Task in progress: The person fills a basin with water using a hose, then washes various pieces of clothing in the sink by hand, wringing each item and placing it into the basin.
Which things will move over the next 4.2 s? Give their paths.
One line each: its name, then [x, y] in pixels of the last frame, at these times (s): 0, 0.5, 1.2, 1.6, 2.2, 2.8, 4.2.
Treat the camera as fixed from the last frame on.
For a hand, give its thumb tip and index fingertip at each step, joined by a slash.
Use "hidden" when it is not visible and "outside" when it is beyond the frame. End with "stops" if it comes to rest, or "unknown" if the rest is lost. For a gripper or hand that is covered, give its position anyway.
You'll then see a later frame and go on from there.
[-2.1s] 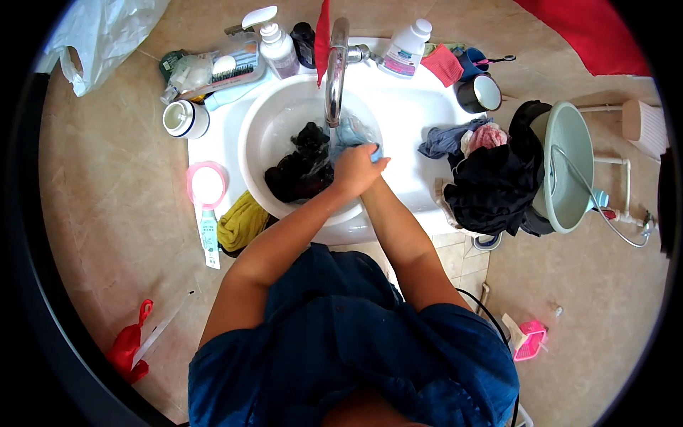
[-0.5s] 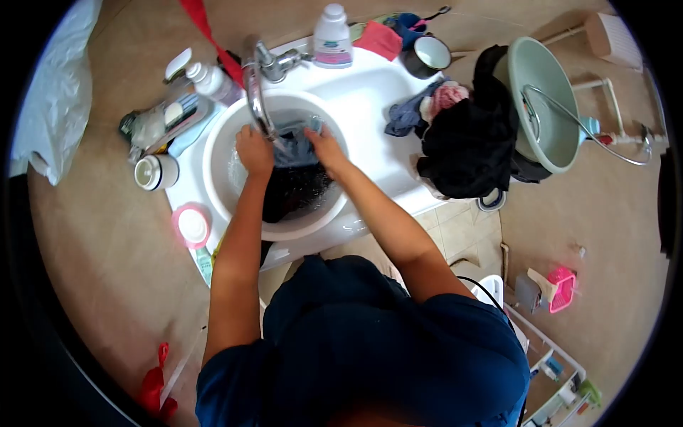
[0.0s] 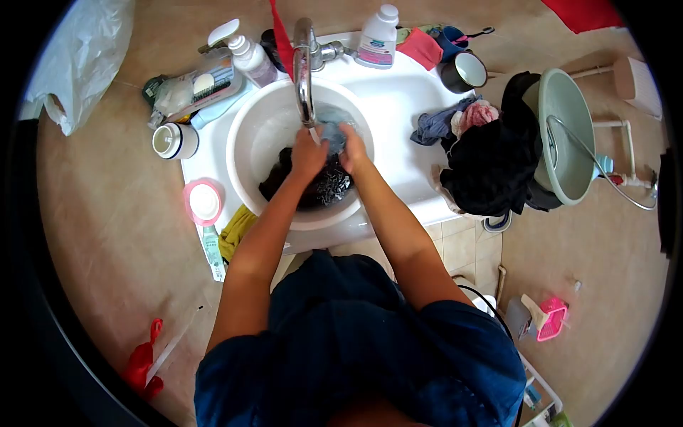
light blue garment: [332, 133] [331, 149] [320, 136] [337, 109] [315, 144] [343, 110] [321, 139]
left hand: [325, 142]/[320, 131] [321, 118]/[314, 125] [313, 149]/[306, 126] [314, 130]/[303, 119] [299, 150]/[300, 130] [317, 126]/[310, 119] [319, 159]/[309, 138]
right hand: [344, 121]/[330, 123] [332, 130]/[320, 137] [329, 138]/[330, 129] [348, 88]/[326, 82] [329, 156]/[324, 133] [370, 87]/[353, 77] [333, 144]/[332, 118]

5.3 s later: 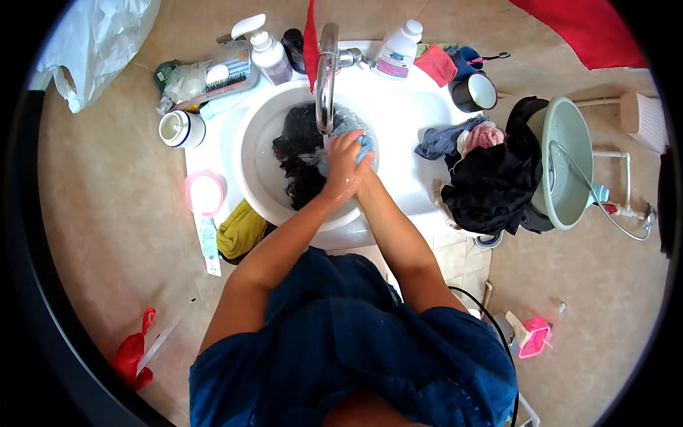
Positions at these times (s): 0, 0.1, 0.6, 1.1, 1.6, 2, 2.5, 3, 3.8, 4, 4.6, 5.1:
light blue garment: [361, 147] [351, 142] [334, 150] [331, 151] [337, 155] [303, 154] [317, 125] [411, 137] [555, 166] stops
small black garment: [300, 153] [300, 153] [300, 153] [300, 153] [300, 153] [300, 153] [300, 153] [300, 153] [330, 160] [332, 182] [304, 170] [303, 162]
left hand: [370, 152]/[361, 144] [350, 142]/[344, 133] [326, 166]/[319, 139] [318, 137]/[332, 140] [332, 141]/[351, 141] [321, 151]/[349, 151] [335, 142]/[349, 136] [435, 164]/[434, 154] [324, 164]/[319, 160] [375, 181]/[364, 185] [272, 141]/[267, 141] [322, 164]/[321, 139]
right hand: [351, 133]/[333, 134] [354, 133]/[337, 135] [340, 146]/[337, 132] [323, 180]/[326, 169] [366, 135]/[346, 139] [314, 192]/[310, 170] [347, 166]/[348, 156] [484, 139]/[473, 142] [425, 195]/[422, 180] [366, 154]/[346, 159] [332, 153]/[330, 146] [337, 161]/[333, 150]

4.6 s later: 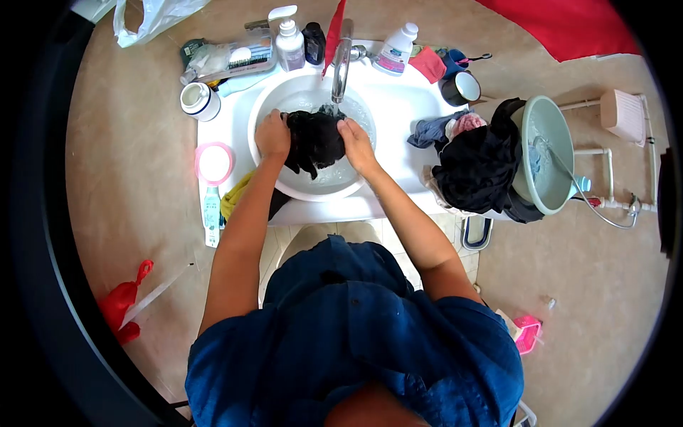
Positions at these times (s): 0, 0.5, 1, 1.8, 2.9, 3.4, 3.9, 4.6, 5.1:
small black garment: [314, 139] [308, 141] [340, 121] [318, 124] [328, 133] [325, 130] [340, 123] [335, 113] [342, 99]
left hand: [285, 117]/[279, 117] [324, 145]/[325, 123] [376, 136]/[364, 141] [329, 138]/[322, 112] [288, 106]/[282, 112] [318, 148]/[317, 122] [359, 134]/[347, 137] [271, 101]/[273, 104] [254, 67]/[237, 71]
right hand: [339, 124]/[337, 122] [338, 143]/[335, 135] [365, 123]/[354, 106] [342, 135]/[345, 112] [358, 117]/[352, 118] [337, 141]/[332, 122] [350, 129]/[343, 124] [414, 93]/[407, 87] [482, 66]/[472, 50]

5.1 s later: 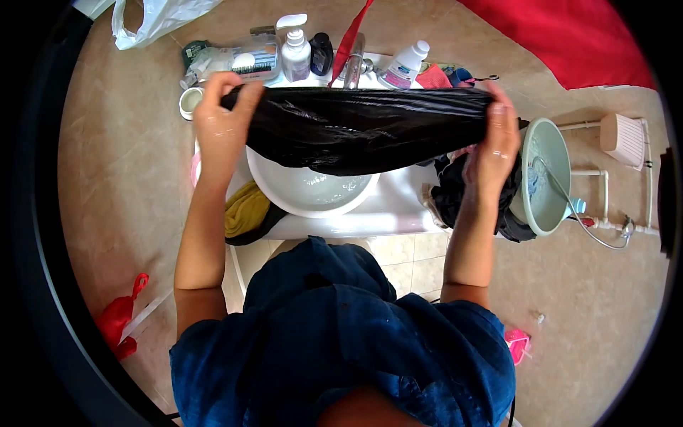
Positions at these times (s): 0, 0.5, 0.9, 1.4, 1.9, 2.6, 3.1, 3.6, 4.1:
small black garment: [354, 128] [322, 148] [316, 159] [331, 170] [352, 174] [350, 149] [353, 164] [487, 144] [547, 188]
large black garment: [457, 190] [457, 190] [457, 190] [457, 190] [457, 190] [457, 190] [457, 190] [457, 190] [523, 231]
left hand: [261, 83]/[242, 85] [316, 175]/[316, 143] [319, 145]/[308, 138] [325, 138]/[341, 146] [359, 156]/[375, 157] [341, 131]/[353, 131] [374, 159]/[367, 156] [428, 169]/[427, 148] [479, 211]/[457, 174]
right hand: [498, 102]/[488, 81] [338, 156]/[334, 139] [336, 149]/[336, 140] [350, 192]/[342, 170] [391, 146]/[367, 129] [379, 132]/[382, 135] [373, 141]/[364, 147] [572, 184]/[562, 173] [546, 192]/[553, 181]

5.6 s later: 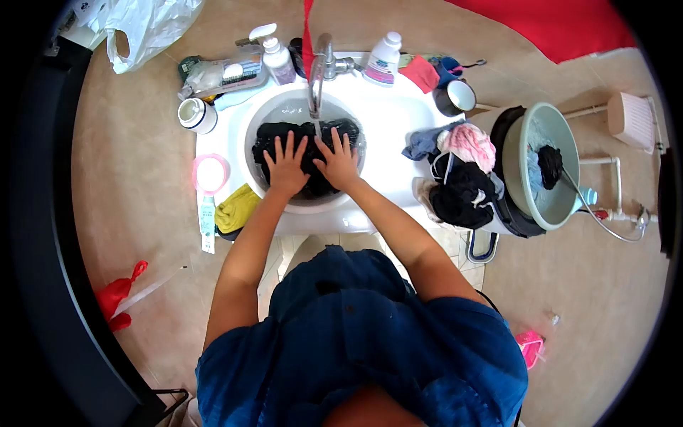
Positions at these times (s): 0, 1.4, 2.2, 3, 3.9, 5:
left hand: [306, 176]/[305, 137] [332, 148]/[326, 147] [312, 164]/[310, 132] [337, 149]/[331, 136] [299, 164]/[299, 127] [302, 149]/[297, 149]
right hand: [316, 163]/[318, 140] [328, 149]/[322, 149] [319, 151]/[318, 131] [338, 130]/[325, 129] [348, 171]/[350, 154] [343, 127]/[339, 123]

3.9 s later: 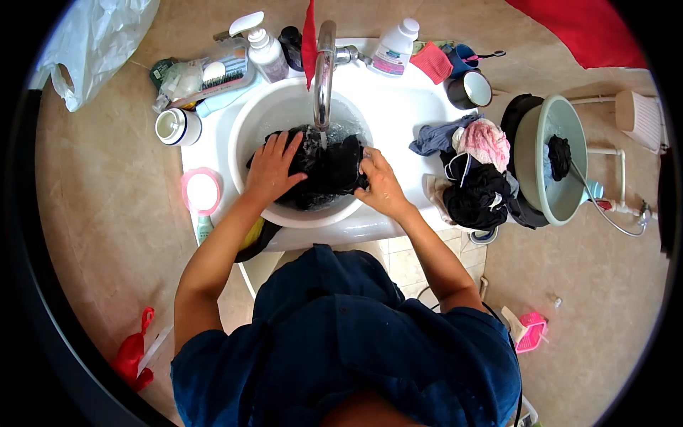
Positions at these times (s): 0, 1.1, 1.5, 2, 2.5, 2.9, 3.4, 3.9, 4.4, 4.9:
large black garment: [320, 167] [316, 164] [321, 164] [320, 162] [309, 156] [303, 155] [303, 152] [326, 184] [356, 195] [317, 166]
left hand: [302, 175]/[299, 134] [303, 155]/[296, 153] [367, 194]/[360, 186] [307, 141]/[299, 147] [313, 185]/[299, 142] [313, 157]/[298, 133] [302, 169]/[297, 164] [315, 180]/[296, 151] [259, 186]/[246, 161] [284, 171]/[270, 145]
right hand: [359, 181]/[361, 162] [347, 126]/[342, 120] [373, 132]/[338, 137] [348, 162]/[343, 155] [321, 165]/[322, 140] [321, 145]/[320, 128] [312, 188]/[326, 163] [383, 134]/[371, 122] [572, 104]/[553, 50] [367, 150]/[356, 127]

